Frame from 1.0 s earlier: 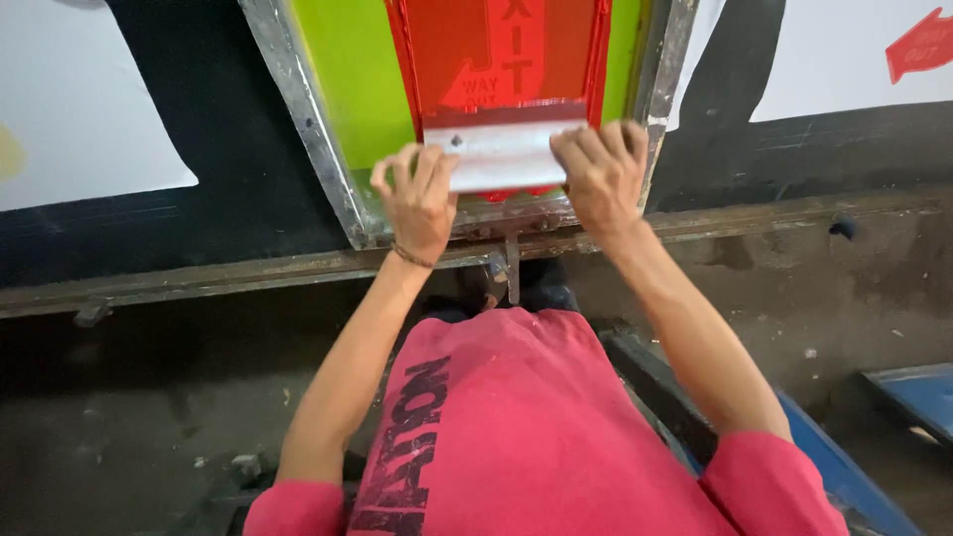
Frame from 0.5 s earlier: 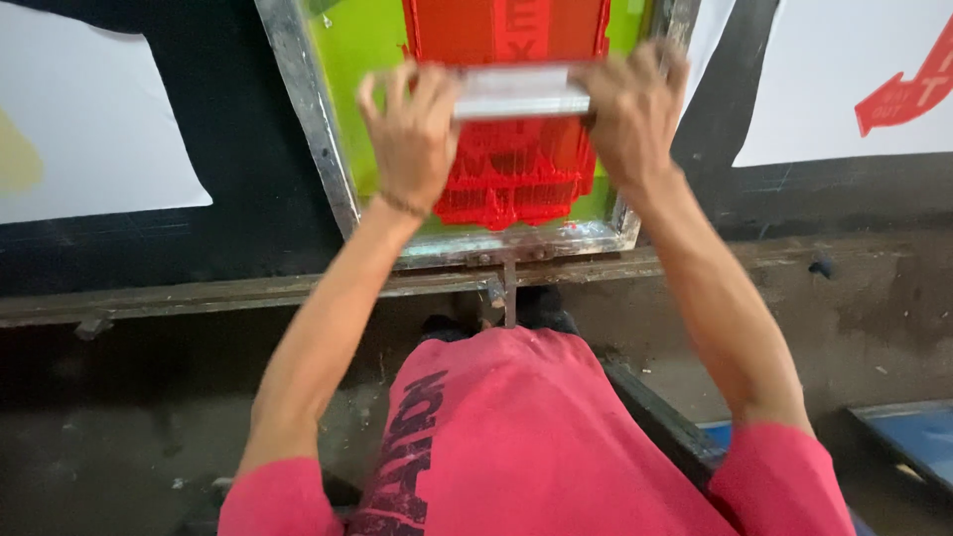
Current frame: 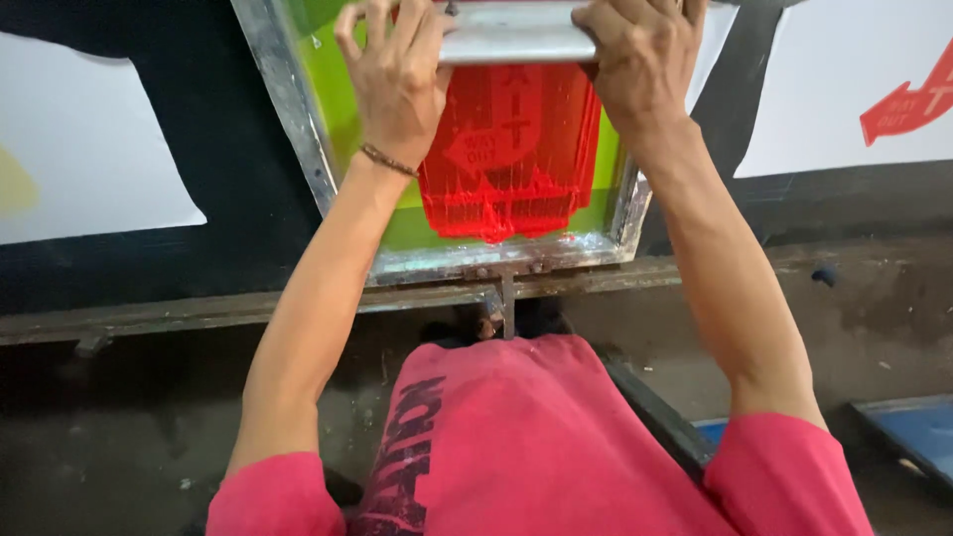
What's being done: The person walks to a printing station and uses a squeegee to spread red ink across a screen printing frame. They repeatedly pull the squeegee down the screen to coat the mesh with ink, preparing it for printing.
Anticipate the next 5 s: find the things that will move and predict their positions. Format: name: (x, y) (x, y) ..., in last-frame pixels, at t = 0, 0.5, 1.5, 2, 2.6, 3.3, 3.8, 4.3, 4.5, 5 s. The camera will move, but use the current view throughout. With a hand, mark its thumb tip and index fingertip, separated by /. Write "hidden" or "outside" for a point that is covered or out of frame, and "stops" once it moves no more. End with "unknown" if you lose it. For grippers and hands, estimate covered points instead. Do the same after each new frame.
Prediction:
metal-handled squeegee: (515, 33) (507, 167) (512, 256) (605, 199) (660, 180) (588, 199) (587, 195) (585, 194) (589, 177) (585, 182)
green screen printing frame: (476, 131) (476, 131) (476, 131) (478, 136) (466, 136) (407, 143) (395, 127) (388, 121) (384, 92) (384, 95)
left hand: (419, 19)/(446, 1) (457, 169)/(457, 162) (475, 265)/(473, 262) (373, 234)/(317, 217) (349, 236)/(311, 218) (315, 270)/(272, 255) (320, 257)/(273, 248) (327, 259)/(280, 249) (324, 237)/(275, 225) (321, 244)/(278, 226)
right hand: (583, 23)/(585, 28) (566, 144)/(567, 150) (554, 248)/(560, 252) (605, 235)/(648, 207) (631, 220)/(635, 242) (594, 253)/(625, 214) (595, 244)/(625, 203) (595, 248)/(608, 219) (599, 233)/(614, 204) (595, 236)/(613, 205)

